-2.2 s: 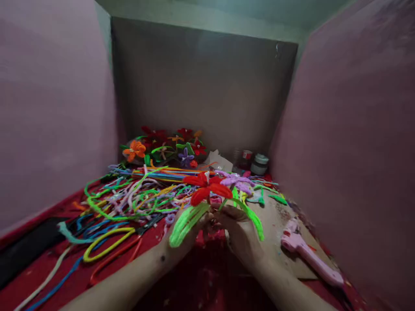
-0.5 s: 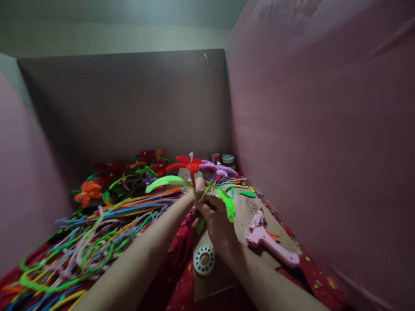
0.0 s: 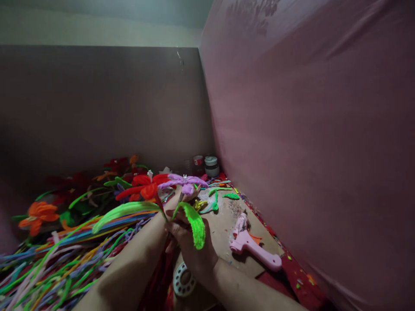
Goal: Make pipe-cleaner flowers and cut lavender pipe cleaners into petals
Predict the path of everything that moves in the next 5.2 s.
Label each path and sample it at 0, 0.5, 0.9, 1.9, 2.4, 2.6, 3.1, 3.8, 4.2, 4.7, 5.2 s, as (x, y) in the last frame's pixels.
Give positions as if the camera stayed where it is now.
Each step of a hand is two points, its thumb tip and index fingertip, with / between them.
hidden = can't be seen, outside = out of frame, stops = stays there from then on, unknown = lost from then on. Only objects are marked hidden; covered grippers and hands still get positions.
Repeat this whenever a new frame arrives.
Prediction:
red and lavender pipe-cleaner bouquet with green leaves: (162, 199) (183, 184) (180, 196) (158, 219) (159, 215) (160, 213) (161, 214) (161, 214) (154, 221) stops
pink pipe-cleaner tulip: hidden hidden (115, 179) (172, 183) (171, 174) (163, 176) (167, 178) (174, 182) (169, 183) (164, 180) (167, 180)
right hand: (163, 223)/(162, 217) (177, 211)/(177, 209) (175, 221)/(179, 217) (157, 247)/(151, 242) (156, 247)/(155, 246) (158, 247)/(157, 245) (159, 246)/(152, 240) (154, 248)/(152, 244) (154, 253)/(146, 255) (152, 254)/(142, 255) (152, 254)/(145, 253)

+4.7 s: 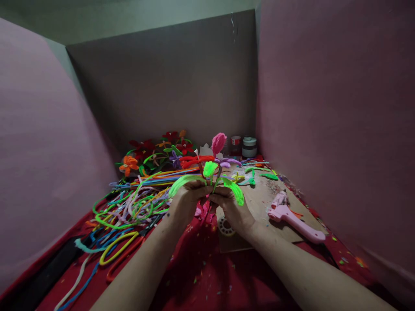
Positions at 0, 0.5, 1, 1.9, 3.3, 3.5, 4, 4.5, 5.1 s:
red and lavender pipe-cleaner bouquet with green leaves: (207, 173) (209, 173) (209, 173) (210, 175) (208, 175) (207, 175) (207, 173) (204, 175) (198, 174)
pink pipe-cleaner tulip: (219, 143) (221, 143) (225, 145) (220, 145) (216, 144) (216, 143) (216, 144) (211, 144) (196, 143)
left hand: (213, 189)/(208, 196) (212, 187)/(208, 192) (212, 185)/(206, 193) (210, 186)/(207, 189) (210, 194)/(208, 196) (211, 194)/(208, 196) (210, 193)/(210, 197) (209, 197)/(207, 205) (207, 195)/(207, 194)

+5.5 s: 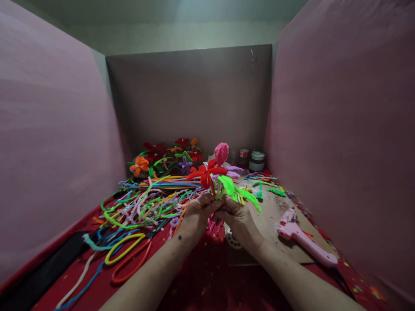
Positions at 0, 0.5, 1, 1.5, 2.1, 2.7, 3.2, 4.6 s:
red and lavender pipe-cleaner bouquet with green leaves: (217, 182) (216, 184) (217, 183) (207, 176) (198, 173) (197, 173) (206, 174) (221, 184)
pink pipe-cleaner tulip: (221, 154) (220, 154) (220, 155) (207, 153) (196, 156) (196, 154) (212, 151) (231, 163)
tape roll with white perforated core: (234, 239) (234, 239) (234, 239) (236, 236) (233, 203) (223, 203) (231, 219) (231, 213)
left hand: (223, 204)/(222, 206) (221, 204)/(224, 204) (221, 204)/(224, 202) (212, 195)/(215, 203) (205, 191)/(207, 195) (205, 191)/(208, 196) (211, 195)/(213, 204) (221, 207)/(221, 218)
right hand: (215, 214)/(215, 208) (214, 217)/(216, 210) (213, 219)/(213, 207) (232, 245)/(223, 218) (227, 216)/(229, 185) (218, 211)/(215, 188) (224, 214)/(220, 217) (221, 202)/(224, 206)

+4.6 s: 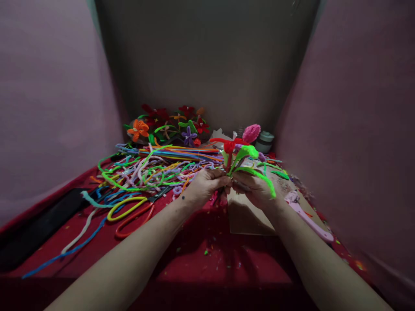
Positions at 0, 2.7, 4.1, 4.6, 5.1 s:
red and lavender pipe-cleaner bouquet with green leaves: (235, 155) (245, 155) (249, 158) (246, 160) (237, 154)
pink pipe-cleaner tulip: (251, 134) (269, 138) (261, 132) (256, 141) (245, 132)
left hand: (234, 179)/(230, 189) (235, 176)/(234, 178) (232, 177)/(236, 176) (226, 182)/(230, 181) (232, 173)/(228, 179)
right hand: (233, 175)/(235, 179) (236, 174)/(233, 179) (232, 173)/(232, 173) (228, 176)/(224, 173) (230, 174)/(223, 171)

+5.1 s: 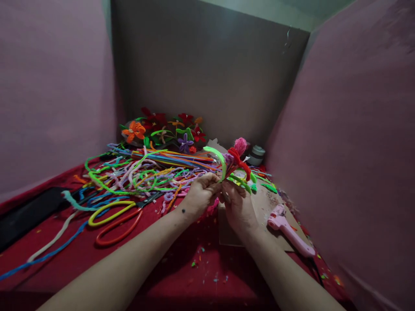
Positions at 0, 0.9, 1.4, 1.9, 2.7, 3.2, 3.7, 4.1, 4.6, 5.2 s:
pink pipe-cleaner tulip: (241, 146) (250, 151) (252, 159) (253, 157) (249, 149) (247, 153) (243, 144) (242, 146) (244, 149) (249, 153)
left hand: (226, 183)/(222, 188) (227, 186)/(225, 192) (219, 189)/(224, 192) (223, 187)/(223, 193) (227, 185)/(225, 193) (225, 191)/(225, 194) (231, 189)/(227, 195) (229, 189)/(229, 197) (225, 195)/(227, 192) (229, 194)/(226, 198)
right hand: (224, 184)/(218, 180) (227, 184)/(226, 185) (224, 186)/(226, 187) (224, 183)/(217, 181) (227, 184)/(226, 192) (226, 183)/(221, 186) unknown

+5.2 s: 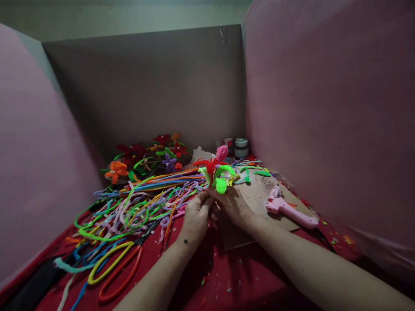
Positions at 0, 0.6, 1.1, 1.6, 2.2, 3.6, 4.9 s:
pink pipe-cleaner tulip: (222, 153) (222, 150) (224, 151) (213, 149) (221, 152) (226, 155) (222, 148)
right hand: (210, 192)/(208, 200) (213, 191)/(216, 199) (213, 189)/(213, 196) (212, 190)/(211, 195) (210, 190)/(211, 197) (209, 192)/(209, 201) (212, 189)/(216, 204)

